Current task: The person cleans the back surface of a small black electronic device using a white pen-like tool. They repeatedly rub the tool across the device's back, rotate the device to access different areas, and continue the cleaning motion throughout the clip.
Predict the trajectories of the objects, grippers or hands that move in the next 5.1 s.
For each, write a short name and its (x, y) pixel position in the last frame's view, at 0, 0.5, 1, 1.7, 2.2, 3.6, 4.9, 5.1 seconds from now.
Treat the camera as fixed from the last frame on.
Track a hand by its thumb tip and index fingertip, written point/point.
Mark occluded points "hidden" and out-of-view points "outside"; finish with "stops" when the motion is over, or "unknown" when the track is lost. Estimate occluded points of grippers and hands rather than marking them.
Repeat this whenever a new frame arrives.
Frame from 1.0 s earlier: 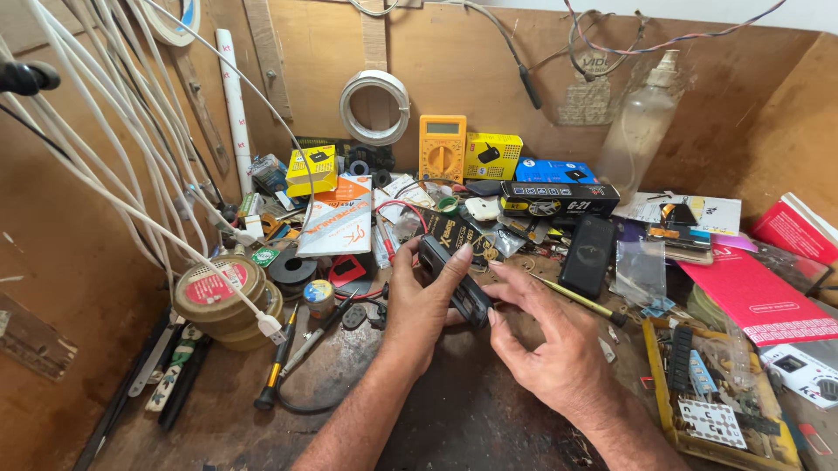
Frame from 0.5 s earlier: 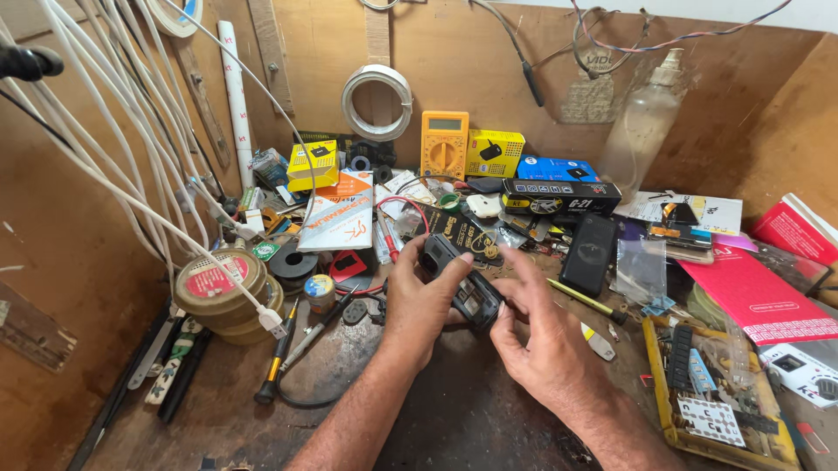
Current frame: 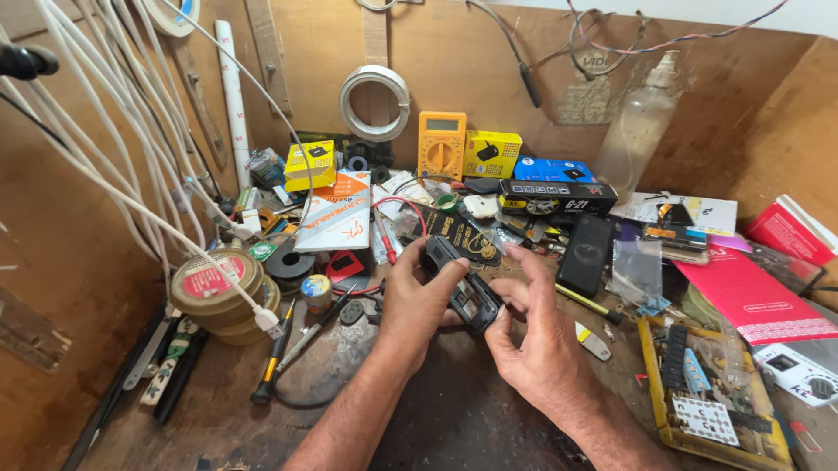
small black mobile phone: (463, 283) (464, 280) (466, 278) (460, 267) (462, 269) (466, 268) stops
left hand: (463, 261)/(446, 237) (495, 294)/(437, 236) (489, 297)/(433, 234) (461, 272)/(462, 233) (468, 273)/(462, 237) (480, 281)/(466, 229) (451, 252)/(466, 250) (459, 253)/(472, 253)
right hand: (497, 316)/(514, 249) (498, 312)/(534, 240) (497, 312)/(529, 244) (501, 296)/(496, 273) (497, 295)/(493, 269) (493, 300)/(488, 267) (496, 298)/(499, 261) (502, 295)/(504, 248)

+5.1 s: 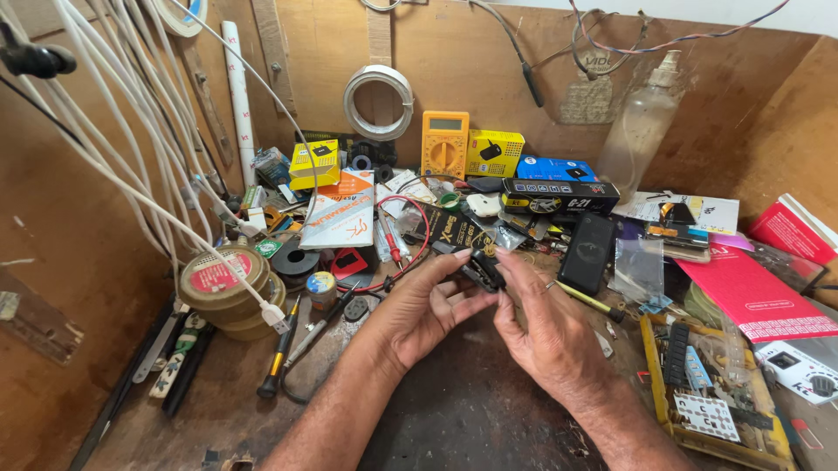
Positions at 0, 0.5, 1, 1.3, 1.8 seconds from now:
small black mobile phone: (473, 264) (458, 249) (460, 251) (463, 251) (489, 254)
left hand: (461, 253)/(474, 253) (467, 258)/(449, 223) (482, 269)/(428, 215) (489, 271)/(432, 213) (482, 260)/(460, 236)
right hand: (503, 295)/(505, 248) (515, 278)/(510, 261) (511, 280)/(504, 266) (517, 277)/(504, 262) (502, 305)/(531, 241)

